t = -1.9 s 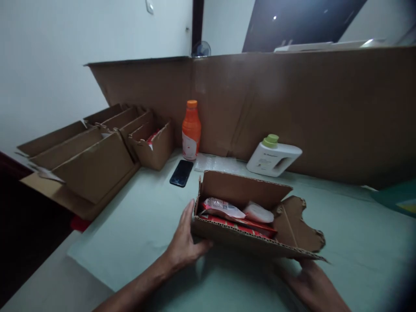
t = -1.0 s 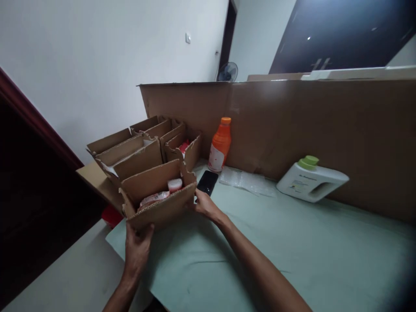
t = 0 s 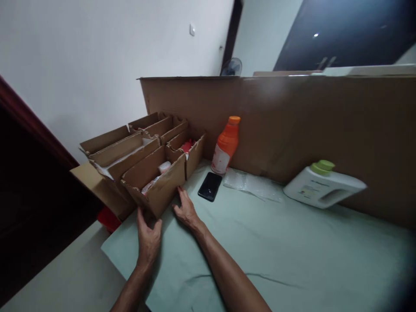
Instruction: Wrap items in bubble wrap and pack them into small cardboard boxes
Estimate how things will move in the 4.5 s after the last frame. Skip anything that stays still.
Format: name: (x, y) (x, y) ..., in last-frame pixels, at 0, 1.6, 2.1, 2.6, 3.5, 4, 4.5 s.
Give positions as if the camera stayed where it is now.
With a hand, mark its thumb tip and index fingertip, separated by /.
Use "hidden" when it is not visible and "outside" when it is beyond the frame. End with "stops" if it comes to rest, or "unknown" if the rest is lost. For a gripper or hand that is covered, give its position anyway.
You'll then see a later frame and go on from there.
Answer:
bubble wrap piece: (164, 166) hidden (219, 212) stops
left hand: (160, 214)/(143, 201) outside (214, 218)/(217, 218) (215, 223)/(216, 223) (210, 213)/(213, 204) (205, 210)/(205, 195) (201, 196)/(198, 185)

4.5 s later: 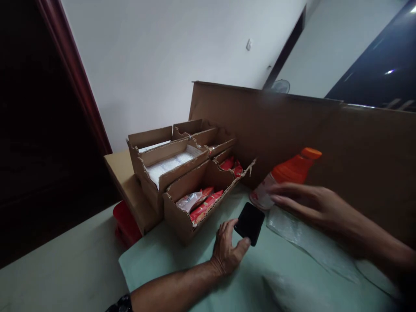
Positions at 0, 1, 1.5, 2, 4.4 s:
left hand: (247, 241)/(239, 221) (238, 233)/(233, 217) (266, 279)/(263, 257) (261, 278)/(257, 255) (268, 270)/(264, 247)
right hand: (267, 201)/(261, 199) (303, 282)/(293, 253) (273, 200)/(266, 196) (200, 153)/(202, 150) (201, 120)/(204, 121)

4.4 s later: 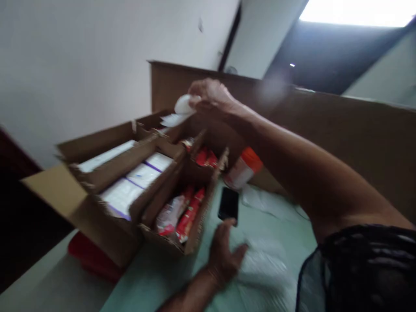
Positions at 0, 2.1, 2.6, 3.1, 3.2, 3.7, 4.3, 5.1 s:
bubble wrap sheet: (263, 270) (263, 270) (263, 270) (263, 270) (263, 270) (263, 270) outside hidden
bubble wrap piece: (181, 110) hidden hidden hidden outside (272, 311) (265, 292) (304, 227)
bubble wrap piece: hidden hidden hidden hidden (196, 134) outside outside (335, 268)

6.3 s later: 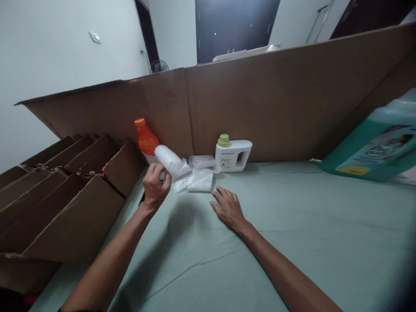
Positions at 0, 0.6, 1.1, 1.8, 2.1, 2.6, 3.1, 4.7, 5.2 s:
small cardboard box with red packets: (68, 220) (68, 220) (68, 220) (80, 255) (91, 264) (262, 222) (259, 219) (205, 214) (200, 213)
bubble wrap piece: (170, 161) (180, 157) (178, 161) stops
long flat bubble wrap strip: hidden hidden hidden hidden hidden hidden hidden (270, 191) (324, 233)
folded bubble wrap strip: (202, 181) (202, 181) (202, 181) (202, 181) (202, 181) (202, 181) hidden (292, 213) (395, 245)
left hand: (167, 173)/(168, 172) (193, 181)/(191, 163) (47, 244)/(32, 234) unknown
right hand: (212, 201)/(211, 193) (213, 197)/(213, 193) (205, 193)/(203, 189) (114, 272)/(113, 234) (142, 283)/(142, 242) (280, 257)/(283, 251) (281, 251)/(282, 246) (300, 203)/(310, 211) (401, 228)/(415, 225)

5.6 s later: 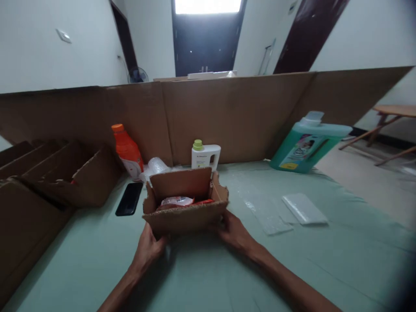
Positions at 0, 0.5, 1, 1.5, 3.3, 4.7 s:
small cardboard box with red packets: (185, 205) (179, 185) (181, 184) (186, 192) (180, 186) (180, 186)
long flat bubble wrap strip: (263, 211) (263, 211) (263, 211) (263, 211) (114, 285) (111, 282)
folded bubble wrap strip: (304, 210) (304, 210) (304, 210) (304, 210) (276, 232) outside
left hand: (165, 229)/(160, 214) (164, 228)/(153, 208) (168, 203)/(162, 189) (167, 212)/(160, 201) (113, 256)/(106, 236) outside
right hand: (210, 223)/(207, 209) (243, 212)/(241, 204) (212, 206)/(211, 192) (205, 206)/(205, 198) (284, 231)/(274, 226) (188, 236)/(178, 224)

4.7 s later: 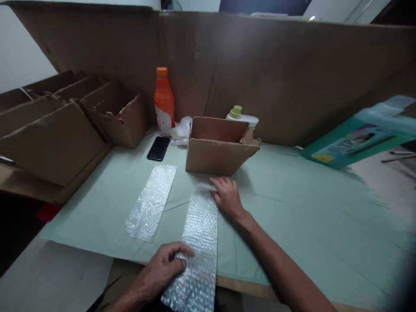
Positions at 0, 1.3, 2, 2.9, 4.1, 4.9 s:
folded bubble wrap strip: (198, 243) (207, 214) (205, 208) (200, 223) (245, 218) (224, 136)
left hand: (186, 263)/(192, 256) (193, 227)/(189, 241) (180, 242)/(198, 229) (188, 224)/(194, 213) (200, 148)/(208, 141) (198, 155)/(206, 157)
right hand: (213, 191)/(206, 180) (218, 232)/(216, 215) (210, 239)/(203, 234) (210, 240)/(206, 228) (258, 223)/(251, 219) (235, 133)/(232, 134)

